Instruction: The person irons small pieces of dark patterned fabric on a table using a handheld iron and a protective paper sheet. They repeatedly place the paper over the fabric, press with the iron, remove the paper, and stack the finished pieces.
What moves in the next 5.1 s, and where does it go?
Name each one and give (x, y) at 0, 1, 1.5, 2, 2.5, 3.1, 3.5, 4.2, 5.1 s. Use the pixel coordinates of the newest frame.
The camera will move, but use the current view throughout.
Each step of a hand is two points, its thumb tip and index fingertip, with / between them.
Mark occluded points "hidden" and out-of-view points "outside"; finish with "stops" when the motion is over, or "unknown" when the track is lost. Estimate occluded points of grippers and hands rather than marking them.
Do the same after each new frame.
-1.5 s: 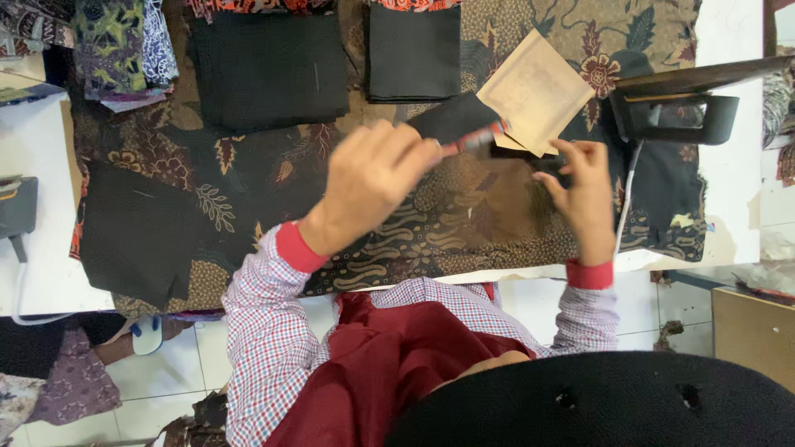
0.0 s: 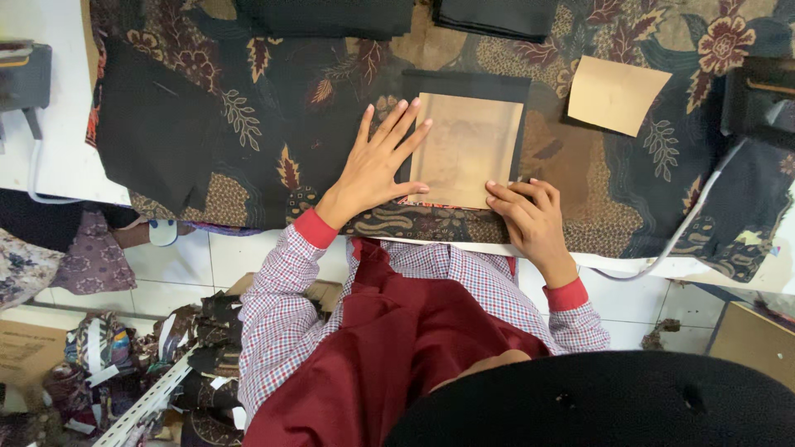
grey electric iron: (764, 99) (764, 99) (764, 99) (764, 99) (764, 99) (764, 99) (764, 99) outside (541, 235)
left hand: (427, 194)/(429, 120) (429, 195)/(431, 123) (430, 196)/(431, 124) (431, 199)/(434, 124) (462, 195)/(499, 153) (481, 186)/(529, 150) (497, 183)/(529, 168) (481, 184)/(509, 169) (477, 190)/(503, 171)
right hand: (500, 209)/(491, 198) (492, 198)/(492, 169) (493, 199)/(490, 172) (495, 202)/(493, 174) (501, 200)/(503, 173) (509, 205)/(526, 208) (509, 210)/(517, 207) (790, 141)/outside (551, 216)/(576, 227)

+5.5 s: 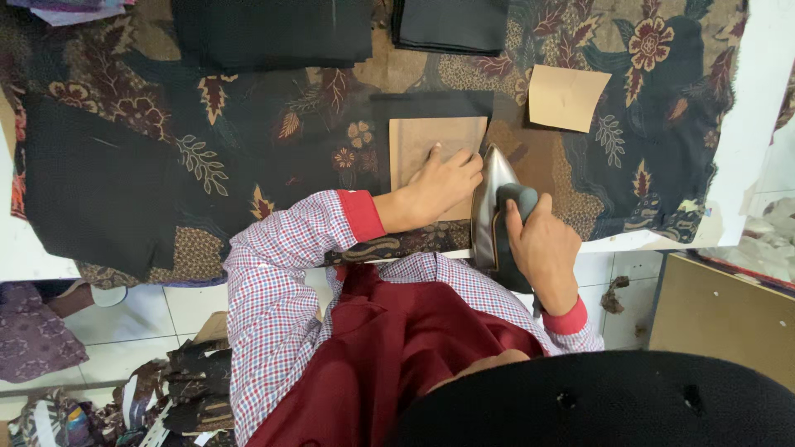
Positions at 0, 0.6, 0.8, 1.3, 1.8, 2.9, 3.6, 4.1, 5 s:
grey electric iron: (506, 223) (500, 166) (499, 156) (504, 222) (710, 110) (701, 110) stops
small tan paper sheet: (566, 98) (566, 98) (566, 98) (566, 98) (566, 98) (500, 160) (517, 88) (571, 103) (571, 103)
left hand: (453, 193)/(470, 174) (435, 190)/(455, 151) (432, 194)/(454, 149) (450, 166)/(483, 135) (445, 168)/(474, 142) (434, 188)/(475, 131) (421, 200)/(429, 119) (390, 199)/(391, 133) (388, 216)/(384, 172)
right hand: (509, 204)/(536, 214) (505, 144)/(535, 152) (500, 133)/(531, 141) (502, 202)/(531, 207) (700, 140)/(738, 130) (507, 187)/(479, 159) (528, 122)/(511, 85) (415, 208)/(404, 170) (414, 207)/(402, 168)

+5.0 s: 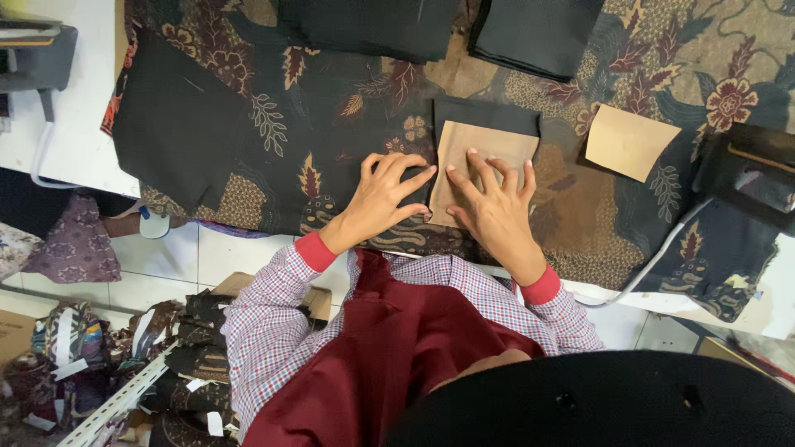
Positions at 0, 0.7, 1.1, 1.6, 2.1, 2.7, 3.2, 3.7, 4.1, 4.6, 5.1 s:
grey electric iron: (752, 171) (752, 171) (748, 169) (484, 250) (471, 231) (460, 206) (475, 161) (535, 187) (772, 152) (763, 156) (763, 156)
small tan paper sheet: (630, 143) (630, 143) (630, 143) (630, 143) (630, 143) (630, 143) (630, 143) (630, 143) (630, 143) (626, 141) (425, 153)
dark fabric pocket piece: (484, 165) (489, 169) (491, 168) (492, 163) (495, 167) (475, 181) stops
left hand: (425, 212)/(432, 170) (426, 208)/(445, 158) (426, 205)/(444, 156) (428, 201)/(448, 149) (442, 161)/(451, 152) (460, 105)/(459, 100) (431, 140)/(441, 132) (426, 208)/(431, 203) (431, 215)/(440, 206) (438, 223)/(446, 202) (448, 225)/(447, 211)
right hand: (452, 211)/(450, 169) (640, 198)/(684, 204) (769, 188)/(778, 183) (482, 266)/(512, 246) (460, 233)/(490, 227) (456, 202)/(486, 203) (471, 149)/(501, 153) (557, 172)/(588, 168) (785, 182)/outside (604, 165)/(602, 128) (433, 184)/(400, 170)

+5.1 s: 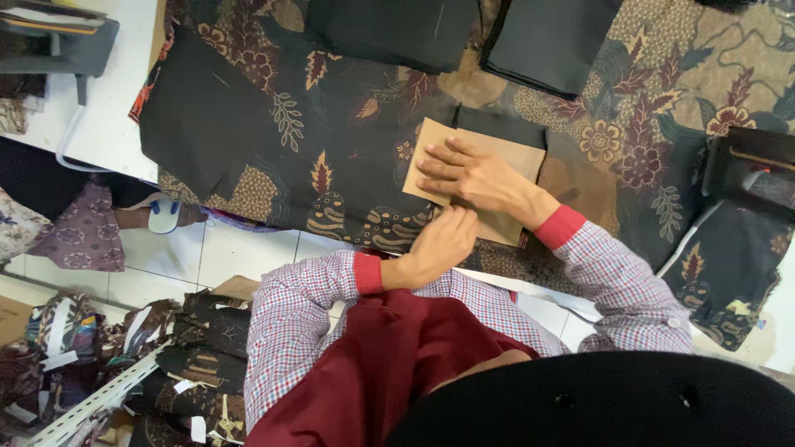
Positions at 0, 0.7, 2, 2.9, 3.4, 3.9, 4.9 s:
small tan paper sheet: (445, 163) (467, 127) (666, 132) stops
dark fabric pocket piece: (498, 175) (498, 175) (506, 182) (511, 182) (507, 184) (503, 186) (508, 194)
left hand: (462, 234)/(461, 221) (471, 228)/(474, 215) (516, 203)/(527, 192) (510, 203)/(534, 189) (503, 204)/(530, 186) (501, 204)/(528, 190) (498, 185)/(508, 174)
right hand: (451, 193)/(420, 177) (468, 154)/(445, 132) (548, 150)/(560, 138) (555, 163)/(563, 142) (551, 174)/(564, 145) (554, 180)/(566, 150) (546, 184)/(571, 150)

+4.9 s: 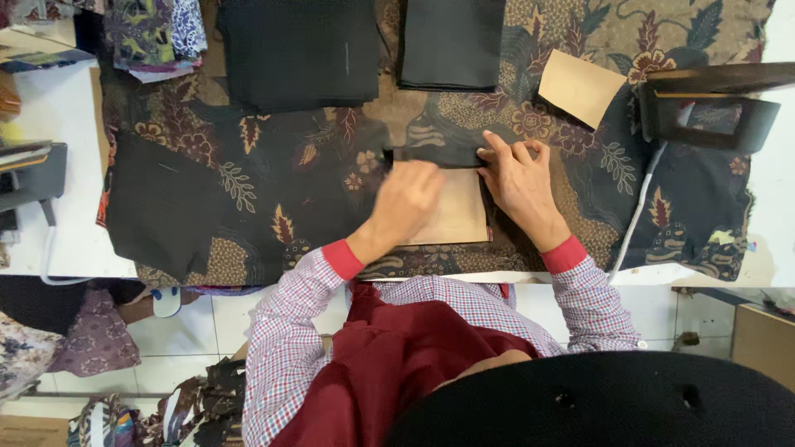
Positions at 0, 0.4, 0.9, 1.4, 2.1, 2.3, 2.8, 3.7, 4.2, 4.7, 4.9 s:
grey electric iron: (711, 108) (711, 108) (711, 108) (667, 107) (519, 169) (511, 168) (519, 163) stops
dark fabric pocket piece: (440, 192) (437, 194) (437, 194) (437, 194) (433, 190) (433, 190) (425, 189) (433, 178) stops
left hand: (433, 186)/(437, 172) (454, 181)/(471, 149) (456, 193)/(475, 162) (457, 188)/(472, 165) (447, 203)/(453, 189) (392, 186)/(386, 177) (392, 183)/(376, 160) (395, 179)/(388, 153) stops
right hand: (482, 168)/(488, 131) (479, 169)/(492, 130) (582, 159)/(615, 150) (663, 128)/(701, 127) (497, 161)/(533, 149) (492, 166)/(521, 130) (414, 184)/(399, 164) (404, 134)/(403, 129) (396, 151)/(396, 132) (396, 138)/(400, 133) (399, 143)/(400, 139)

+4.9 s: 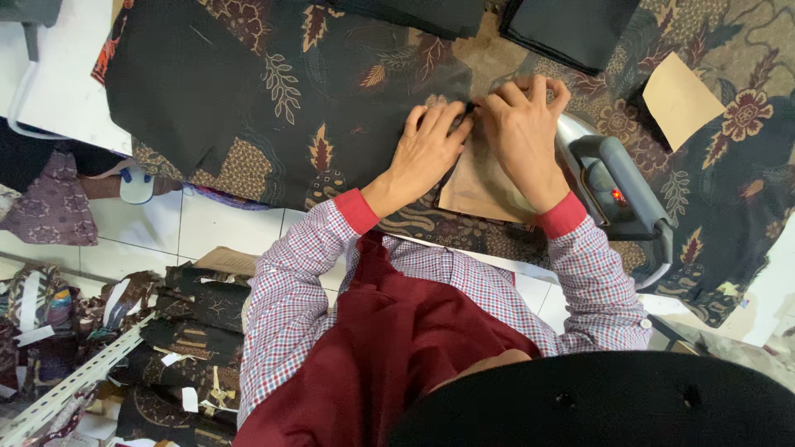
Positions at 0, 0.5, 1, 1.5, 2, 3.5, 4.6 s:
grey electric iron: (609, 181) (609, 181) (595, 166) (578, 134) (547, 114) outside outside
small tan paper sheet: (681, 101) (681, 101) (681, 101) (681, 101) (681, 101) (681, 101) (517, 177)
left hand: (458, 146)/(468, 118) (460, 147)/(467, 122) (463, 152)/(473, 120) (464, 153)/(471, 130) (464, 166)/(464, 153) (465, 176)/(470, 133) (463, 177)/(465, 136)
right hand: (485, 110)/(487, 106) (482, 128)/(476, 109) (561, 162)/(580, 140) (549, 131)/(599, 127) (506, 131)/(551, 112) (763, 202)/(788, 207) (523, 192)/(511, 153)

